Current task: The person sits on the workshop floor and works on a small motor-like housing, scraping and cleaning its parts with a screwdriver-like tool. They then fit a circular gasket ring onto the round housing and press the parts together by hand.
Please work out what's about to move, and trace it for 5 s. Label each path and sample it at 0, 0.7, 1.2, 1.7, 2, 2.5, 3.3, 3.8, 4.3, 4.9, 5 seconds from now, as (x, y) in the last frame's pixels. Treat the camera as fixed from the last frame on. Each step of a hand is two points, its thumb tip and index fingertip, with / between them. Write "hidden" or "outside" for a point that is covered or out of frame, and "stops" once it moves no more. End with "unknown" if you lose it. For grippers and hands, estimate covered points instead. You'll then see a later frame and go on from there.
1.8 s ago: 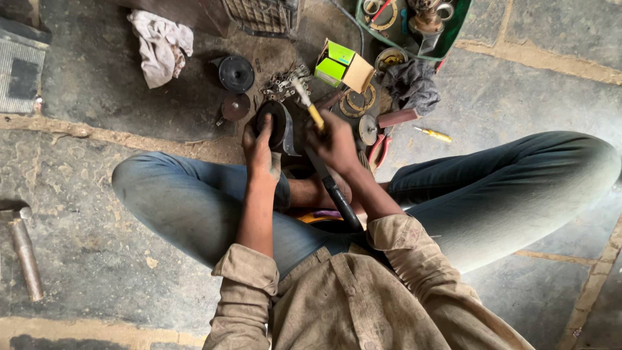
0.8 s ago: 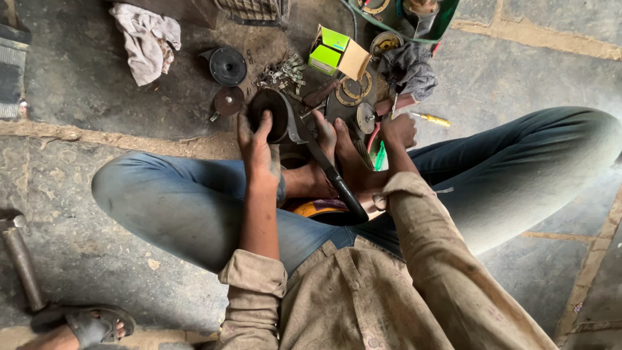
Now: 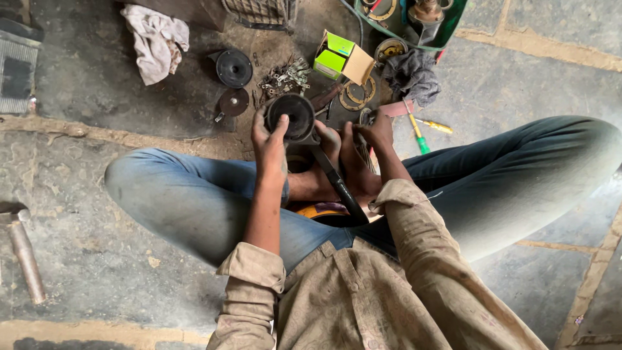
round black horn housing: (291, 117) (277, 117) (275, 118) (245, 118) (240, 137) (263, 118) (253, 131) (255, 136) (242, 138) (222, 133) (227, 129)
long flat metal file with black handle: (332, 175) (332, 175) (332, 175) (301, 127) (330, 78) (407, 111) (408, 127) stops
left hand: (286, 111)/(276, 95) (270, 111)/(260, 104) (267, 112)/(258, 103) (236, 114)/(220, 108) (229, 142)/(213, 124) (257, 112)/(239, 98) (246, 123)/(233, 119) (247, 128)/(235, 126) (234, 131)/(219, 136) (216, 128)/(197, 129) (220, 124)/(203, 123)
right hand: (348, 122)/(370, 107) (358, 95)/(362, 93) (319, 134)/(329, 117) (305, 136)/(310, 122) (335, 104)/(345, 93) (409, 132)/(414, 123) (297, 71)/(290, 60) (288, 73)/(288, 67) (290, 88)/(284, 78) (314, 97)/(312, 87) (317, 100)/(316, 91)

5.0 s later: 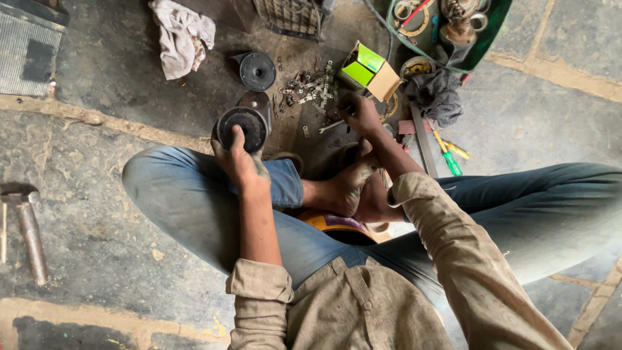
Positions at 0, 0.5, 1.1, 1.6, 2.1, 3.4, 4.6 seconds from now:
round black horn housing: (242, 129) (288, 129) (331, 118) (328, 118) (327, 116) (303, 125) (298, 129)
small rusty metal can with chain: (457, 34) (457, 34) (457, 34) (457, 34) (457, 34) (457, 34) (508, 57)
left hand: (236, 124)/(218, 120) (285, 118)/(279, 110) (324, 141)/(325, 134) (322, 144)/(328, 150) (320, 140)/(334, 127) (300, 140)/(299, 128) (296, 141)/(291, 129)
right hand: (334, 107)/(335, 99) (347, 90)/(347, 84) (362, 137)/(362, 129) (359, 141)/(367, 133) (363, 140)/(365, 130) (402, 57)/(394, 46) (480, 53)/(509, 45)

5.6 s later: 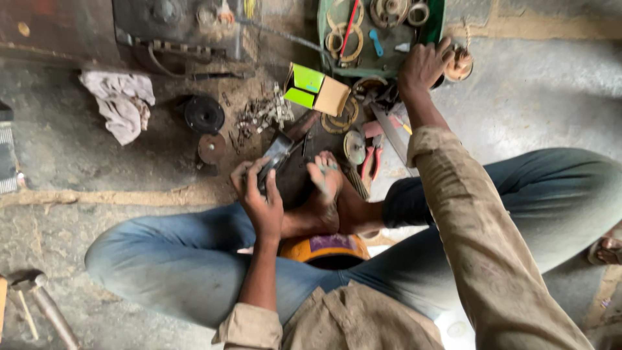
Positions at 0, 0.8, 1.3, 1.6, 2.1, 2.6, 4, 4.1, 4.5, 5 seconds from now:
round black horn housing: (272, 160) (292, 149) (293, 150) (290, 152) (314, 149) (313, 164) (287, 167) (287, 167) (307, 162) (302, 162)
left hand: (272, 171)/(265, 160) (288, 171)/(284, 170) (294, 172)/(297, 169) (292, 170)/(300, 156) (317, 165)/(323, 158) (314, 174)/(306, 194) (286, 170)/(286, 182) (284, 168)/(286, 182) (320, 182)/(313, 187) (305, 178)/(280, 137)
right hand: (418, 43)/(418, 47) (309, 132)/(305, 127) (318, 159)/(314, 151) (332, 122)/(333, 115) (335, 112)/(323, 114) (338, 113)/(324, 133) (310, 181)/(300, 181) (307, 185)/(301, 179) (332, 145)/(335, 140) (328, 164)/(332, 161)

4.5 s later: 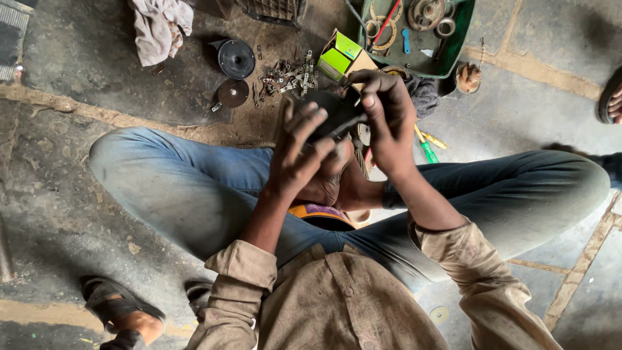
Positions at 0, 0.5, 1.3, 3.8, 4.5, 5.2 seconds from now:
round black horn housing: (330, 115) (325, 114) (326, 122) (319, 119) stops
left hand: (333, 143)/(327, 144) (323, 132)/(306, 92) (332, 125)/(315, 100) (322, 124)/(301, 112) (323, 127)/(304, 114) (322, 129)/(306, 122)
right hand: (362, 97)/(364, 95) (352, 117)/(356, 114) (340, 119)/(341, 107) (619, 173)/outside (333, 122)/(334, 113) (325, 117)/(330, 114)

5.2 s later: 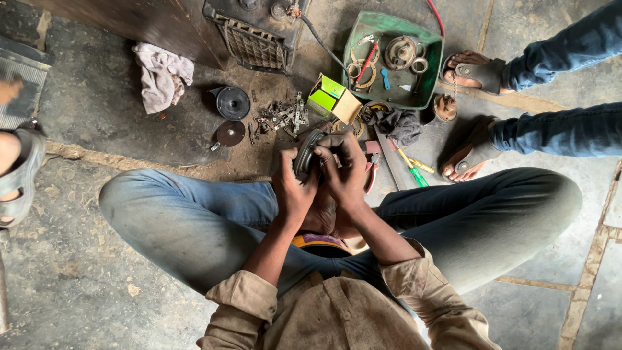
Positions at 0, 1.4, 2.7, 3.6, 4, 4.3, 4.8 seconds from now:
round black horn housing: (312, 154) (309, 153) (311, 152) (298, 148) (294, 151) (292, 150) (281, 145)
green and yellow screwdriver: (409, 163) (409, 163) (409, 163) (409, 163) (407, 170) (402, 151) (332, 181)
left hand: (316, 161)/(300, 156) (314, 164)/(299, 154) (317, 159)/(300, 155) (292, 151)/(280, 136) (296, 149)/(284, 140) (295, 148)/(284, 144) (290, 144)/(279, 136)
right hand: (318, 150)/(322, 147) (319, 146)/(320, 154) (317, 156)/(325, 149) (351, 121)/(341, 135) (398, 158)/(416, 150) (392, 145)/(398, 132) (331, 191)/(330, 176)

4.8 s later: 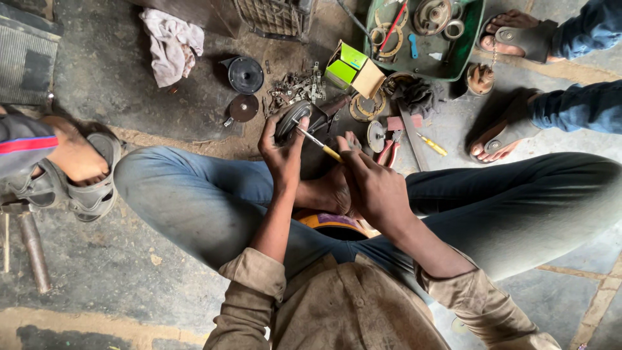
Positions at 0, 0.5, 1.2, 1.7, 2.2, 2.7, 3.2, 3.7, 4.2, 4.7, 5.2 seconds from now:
round black horn housing: (295, 122) (290, 121) (284, 122) (285, 122) (283, 121) (278, 121) (284, 120) stops
green and yellow screwdriver: (348, 162) (350, 156) (349, 156) (351, 154) (350, 155) (347, 149) (349, 152) (349, 157) (348, 156) (350, 154) (353, 152)
left hand: (305, 120)/(294, 111) (300, 120)/(289, 114) (296, 120)/(285, 115) (298, 121)/(283, 117) (296, 120)/(283, 119) (290, 118)/(276, 120) (297, 119)/(283, 119) stops
right hand: (347, 171)/(346, 155) (346, 160)/(343, 137) (343, 158)/(346, 136) (343, 155)/(351, 152) (337, 153)/(346, 134) (328, 151)/(339, 148) (330, 147)/(342, 147) (327, 149)/(340, 146) stops

